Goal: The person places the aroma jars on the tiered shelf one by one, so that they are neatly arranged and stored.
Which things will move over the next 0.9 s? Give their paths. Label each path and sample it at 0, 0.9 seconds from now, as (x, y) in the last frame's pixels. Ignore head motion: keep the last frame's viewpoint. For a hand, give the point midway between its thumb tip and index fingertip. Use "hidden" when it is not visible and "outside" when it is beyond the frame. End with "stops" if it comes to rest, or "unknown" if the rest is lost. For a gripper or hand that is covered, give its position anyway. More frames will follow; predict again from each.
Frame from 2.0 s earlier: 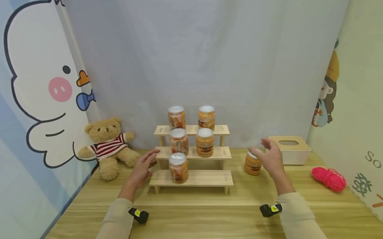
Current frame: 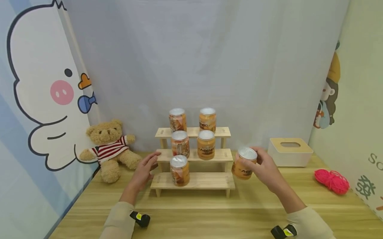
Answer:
orange aroma jar with white lid: (245, 163) (205, 175)
right hand: (237, 152) (198, 165)

